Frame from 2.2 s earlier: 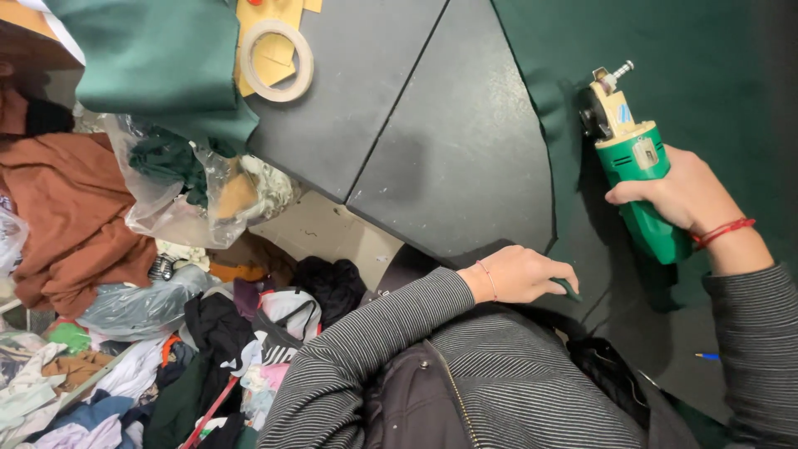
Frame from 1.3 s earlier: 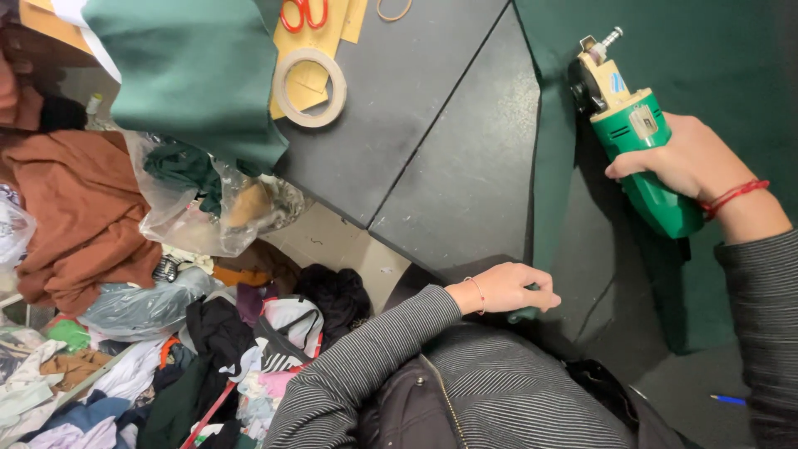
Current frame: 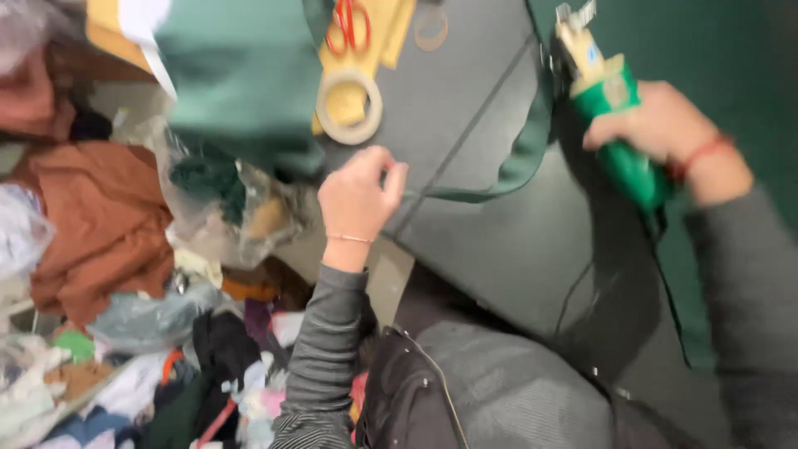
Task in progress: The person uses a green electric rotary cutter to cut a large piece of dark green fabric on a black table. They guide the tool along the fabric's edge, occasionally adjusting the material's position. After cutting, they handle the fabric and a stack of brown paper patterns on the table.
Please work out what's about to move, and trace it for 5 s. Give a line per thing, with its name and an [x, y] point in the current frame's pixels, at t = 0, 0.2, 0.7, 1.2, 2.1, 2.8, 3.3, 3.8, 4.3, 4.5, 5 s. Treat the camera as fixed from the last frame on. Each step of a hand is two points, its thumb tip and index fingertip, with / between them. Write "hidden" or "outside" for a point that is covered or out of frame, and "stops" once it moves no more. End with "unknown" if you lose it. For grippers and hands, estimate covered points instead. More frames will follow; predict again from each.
green electric rotary cutter: [608, 110] [599, 184] [597, 162] [605, 139] [618, 47] outside [648, 158] [692, 349] outside outside outside
large dark green fabric piece: [711, 87] [711, 87] [711, 87] [711, 87] [711, 87] [711, 87] [711, 87] [711, 87] [711, 87] [713, 220] [615, 255]
long dark green fabric strip: [493, 190] [510, 155] [529, 135] [512, 119] [516, 91] [510, 82] [137, 222] [89, 183] hidden hidden hidden
left hand: [419, 178]/[410, 178] [487, 162]/[485, 144] [501, 150]/[524, 140] [474, 138]/[489, 137] [475, 139]/[487, 139] [472, 158]/[489, 158] outside [96, 182]/[69, 174] [636, 362]/[649, 351] [629, 346]/[658, 317] [507, 355]/[513, 361]
right hand: [593, 140]/[604, 125] [578, 193]/[588, 177] [571, 181]/[579, 171] [581, 158]/[589, 151] [593, 73]/[608, 69] [576, 23]/[587, 16] [619, 197]/[620, 172] [707, 351]/[705, 334] outside outside outside

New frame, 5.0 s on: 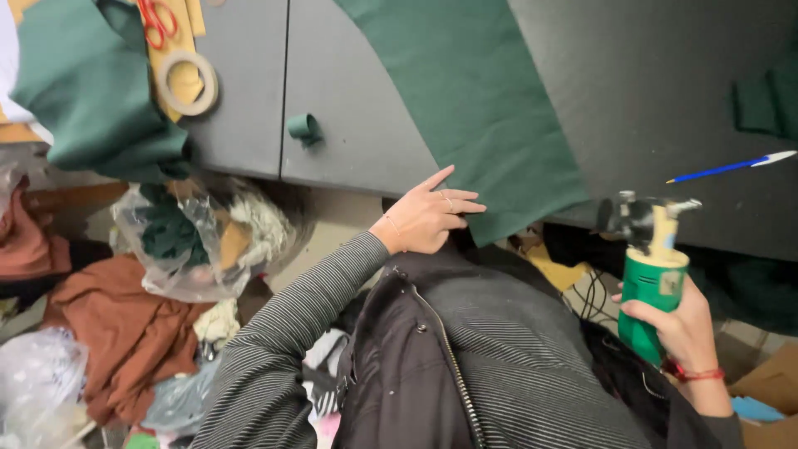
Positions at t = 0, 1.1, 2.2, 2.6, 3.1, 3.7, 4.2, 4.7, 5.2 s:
green electric rotary cutter: [652, 277] [585, 273] [566, 226] [558, 207] [548, 179] [536, 154] [537, 142] [543, 130] [538, 114]
large dark green fabric piece: [468, 81] [460, 134] [441, 129] [436, 122] [431, 118] [420, 106] [404, 76] [396, 55] [393, 53]
left hand: [443, 228]/[454, 232] [505, 232]/[522, 226] [506, 231]/[512, 224] [505, 228]/[512, 223] [505, 228]/[511, 221] [507, 228]/[510, 223] [514, 235]/[521, 233] [513, 242]/[523, 241] [509, 249]/[521, 250]
right hand: [630, 304]/[639, 272] [570, 300]/[581, 259] [550, 248]/[560, 219] [542, 229]/[553, 205] [533, 204]/[543, 186] [522, 177]/[530, 162] [523, 163]/[533, 151] [527, 149]/[535, 139] [522, 135]/[532, 127]

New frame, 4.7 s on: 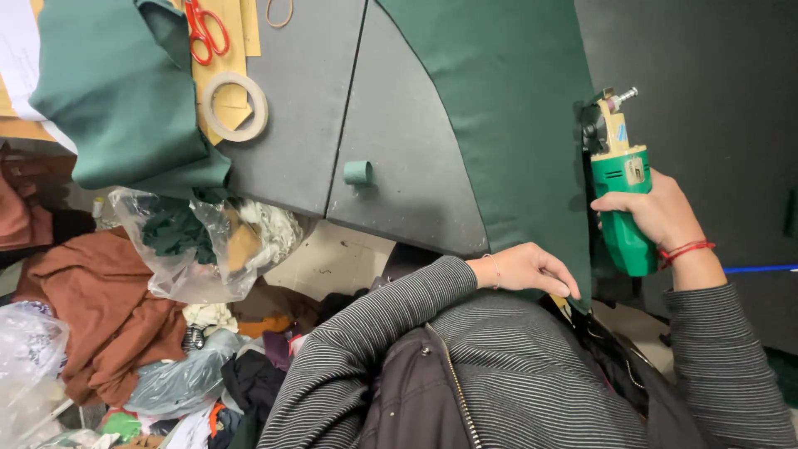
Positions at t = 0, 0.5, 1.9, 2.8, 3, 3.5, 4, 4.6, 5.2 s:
green electric rotary cutter: [621, 185] [618, 167] [627, 150] [617, 230] [607, 239] [606, 222] [609, 201] [599, 251] [694, 225]
large dark green fabric piece: [505, 100] [503, 96] [494, 65] [525, 52] [534, 38] [527, 53] [527, 49] [502, 67] [586, 36]
left hand: [566, 293]/[575, 293] [560, 300]/[571, 302] [482, 191]/[500, 184] [492, 189]/[516, 162] [506, 132]/[522, 104] [539, 210]/[549, 191] [538, 208]/[548, 187] [575, 100]/[607, 57] [601, 280]/[646, 242]
right hand: [600, 202]/[608, 191] [598, 187]/[607, 177] [608, 173]/[616, 160] [595, 249]/[612, 226] [586, 254]/[601, 234] [581, 234]/[592, 218] [582, 216]/[594, 200] [583, 270]/[600, 238] [643, 251]/[680, 199]

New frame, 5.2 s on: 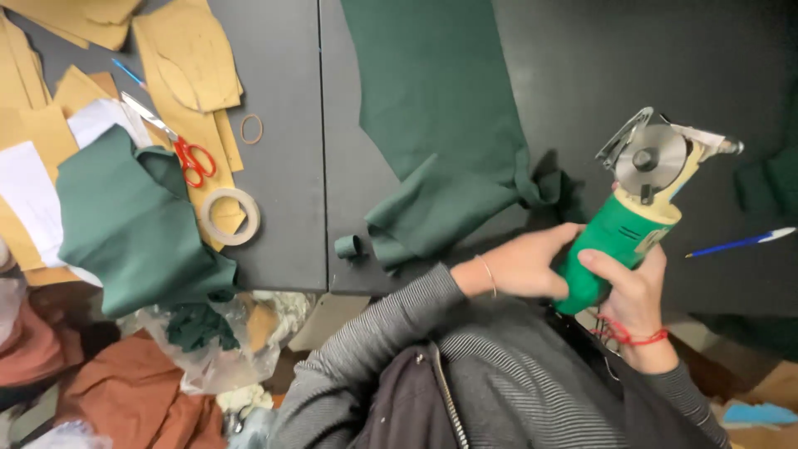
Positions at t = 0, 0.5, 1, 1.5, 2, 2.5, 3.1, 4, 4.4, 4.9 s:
green electric rotary cutter: [627, 221] [598, 238] [602, 232] stops
left hand: [561, 286]/[593, 243] [589, 310]/[561, 254] stops
right hand: [589, 253]/[612, 199] [741, 239]/[715, 179] [710, 229]/[676, 179] [698, 231]/[676, 169] [710, 229]/[682, 177] [709, 229]/[683, 175] [709, 227]/[681, 176] [703, 226]/[678, 173] stops

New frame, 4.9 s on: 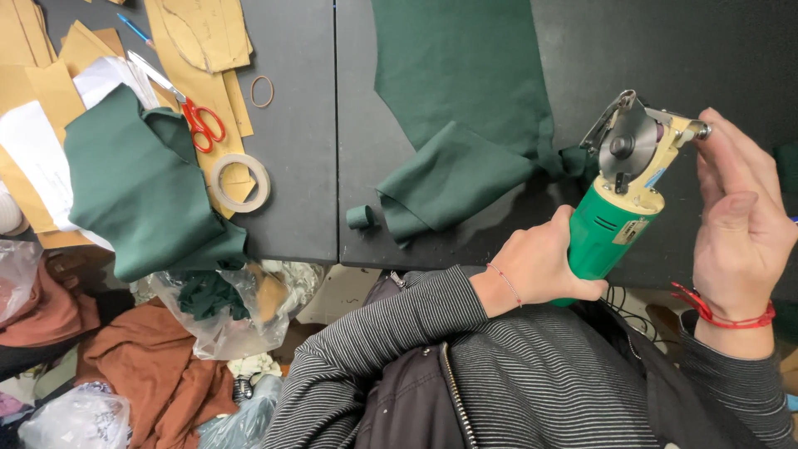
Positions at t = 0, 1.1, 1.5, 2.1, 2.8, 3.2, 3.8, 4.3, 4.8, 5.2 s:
right hand: [736, 195]/[709, 134] [733, 192]/[711, 131] [740, 189]/[715, 133] [725, 188]/[706, 129] [716, 190]/[705, 127] [735, 184]/[710, 129] [716, 185]/[694, 133] [716, 187]/[694, 131] [709, 188]/[692, 130] [715, 186]/[695, 128]

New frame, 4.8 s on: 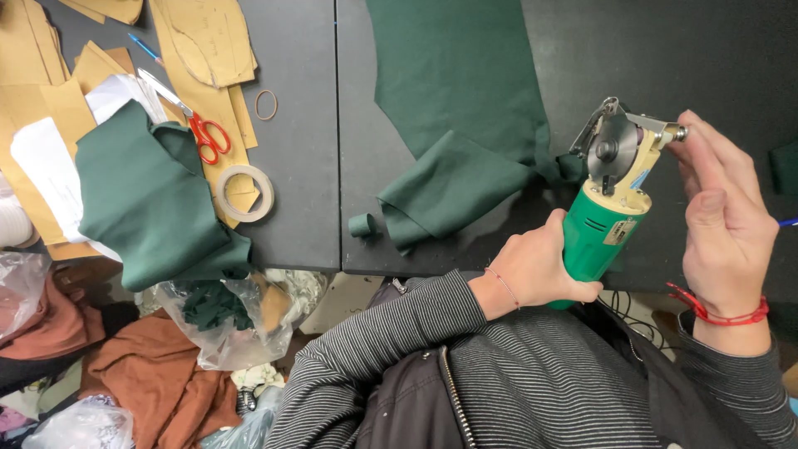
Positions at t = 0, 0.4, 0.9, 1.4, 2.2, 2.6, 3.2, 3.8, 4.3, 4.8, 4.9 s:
green electric rotary cutter: [607, 207] [608, 206] [609, 206] [610, 206] [610, 207] [611, 208] [613, 207] [734, 222] [614, 236] [575, 212] [570, 205]
large dark green fabric piece: [458, 96] [458, 96] [458, 96] [458, 96] [458, 96] [458, 96] [458, 96] [467, 102] [450, 112] [441, 112] [440, 113]
left hand: [597, 292]/[569, 230] [597, 292]/[566, 230] [597, 292]/[568, 229] [596, 293]/[566, 229] [598, 294]/[569, 229] [598, 294]/[565, 231] [603, 294]/[572, 229] [569, 204]/[582, 177] [512, 201]/[516, 172] [494, 210]/[499, 197] [493, 209]/[496, 200]
right hand: [700, 190]/[684, 134] [706, 188]/[687, 132] [726, 182]/[694, 136] [714, 187]/[687, 138] [729, 184]/[696, 140] [718, 186]/[689, 142] [661, 203]/[674, 146] [709, 244]/[715, 225] [600, 258]/[603, 229] [557, 227]/[564, 211] [552, 220]/[556, 211]

